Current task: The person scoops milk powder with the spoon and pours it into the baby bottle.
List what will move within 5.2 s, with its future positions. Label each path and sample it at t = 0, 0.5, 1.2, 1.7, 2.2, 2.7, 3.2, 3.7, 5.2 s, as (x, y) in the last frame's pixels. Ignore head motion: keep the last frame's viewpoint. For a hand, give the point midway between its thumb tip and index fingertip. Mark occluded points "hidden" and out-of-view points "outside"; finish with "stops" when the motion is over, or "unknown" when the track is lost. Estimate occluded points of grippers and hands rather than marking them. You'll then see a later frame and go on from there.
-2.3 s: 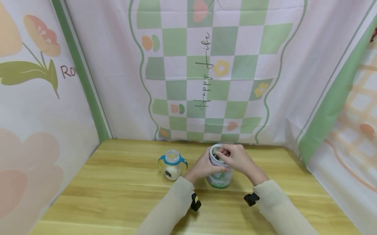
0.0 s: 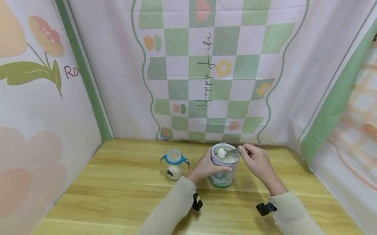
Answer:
small metal measuring spoon: (230, 152) (231, 152) (233, 151) (232, 148) (227, 146) (217, 146) (203, 144) (193, 145) (182, 150)
left hand: (232, 156) (232, 157) (238, 159) (231, 156) (224, 154) (212, 148) (198, 146) (187, 150) (186, 156)
right hand: (247, 151) (248, 151) (251, 149) (253, 147) (247, 145) (238, 144) (223, 143) (211, 143) (196, 149)

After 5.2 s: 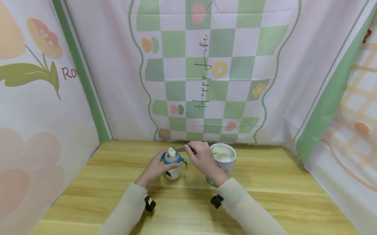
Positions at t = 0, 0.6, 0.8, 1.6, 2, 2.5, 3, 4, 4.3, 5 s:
small metal measuring spoon: (180, 150) (178, 155) (178, 156) (178, 156) (180, 153) (181, 151) (185, 148) (206, 144) (215, 144) (226, 147)
left hand: (183, 156) (183, 157) (183, 157) (183, 157) (183, 155) (183, 155) (183, 156) (192, 150) (199, 150) (216, 152)
right hand: (193, 149) (191, 158) (192, 159) (193, 161) (194, 157) (196, 152) (201, 148) (224, 141) (233, 140) (244, 143)

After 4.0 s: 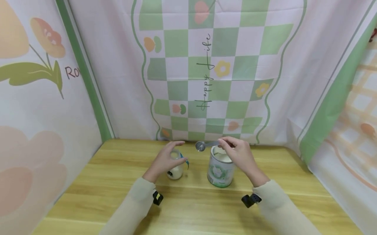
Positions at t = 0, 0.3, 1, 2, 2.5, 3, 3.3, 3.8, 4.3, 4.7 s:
small metal measuring spoon: (209, 144) (217, 144) (229, 147) (230, 153) (228, 155) (227, 156) (227, 156) (226, 157) (226, 157) (229, 155)
left hand: (194, 151) (201, 150) (218, 153) (228, 153) (230, 153) (230, 153) stops
right hand: (226, 141) (236, 141) (246, 144) (242, 149) (238, 150) (236, 154) (234, 156) (235, 157) (234, 157) (239, 152)

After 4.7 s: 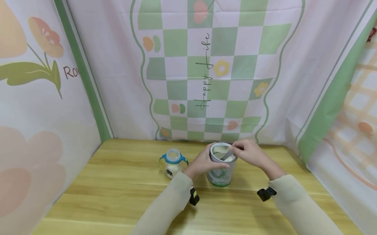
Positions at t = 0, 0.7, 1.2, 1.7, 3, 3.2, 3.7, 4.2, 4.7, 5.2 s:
small metal measuring spoon: (228, 154) (230, 152) (231, 149) (232, 150) (229, 145) (227, 144) (216, 141) (203, 140) (192, 141) (185, 143)
left hand: (232, 154) (231, 153) (231, 153) (231, 153) (218, 147) (214, 147) (205, 144) (194, 144) (184, 147) (181, 151)
right hand: (238, 151) (246, 148) (249, 145) (249, 146) (249, 141) (246, 139) (235, 137) (221, 135) (209, 136) (201, 137)

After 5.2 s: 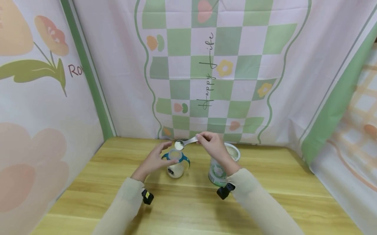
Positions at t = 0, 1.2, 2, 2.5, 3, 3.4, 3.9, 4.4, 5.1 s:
small metal measuring spoon: (187, 142) (181, 149) (182, 152) (183, 154) (183, 153) (183, 152) (184, 149) (187, 147) (203, 142)
left hand: (183, 151) (185, 155) (185, 156) (185, 155) (185, 155) (185, 156) (185, 154) (186, 151) (193, 147)
right hand: (203, 137) (195, 145) (194, 152) (196, 158) (196, 156) (196, 154) (197, 148) (203, 144) (220, 136)

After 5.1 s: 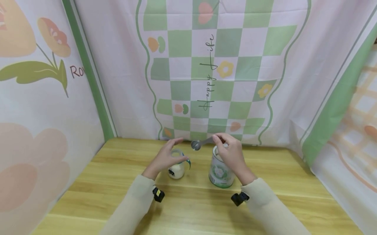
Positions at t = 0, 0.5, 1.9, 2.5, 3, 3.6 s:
small metal measuring spoon: (204, 142) (218, 141) (229, 155) stops
left hand: (193, 148) (204, 148) (227, 154) (230, 153) stops
right hand: (221, 137) (236, 136) (241, 148) (238, 151) (239, 150) (242, 149)

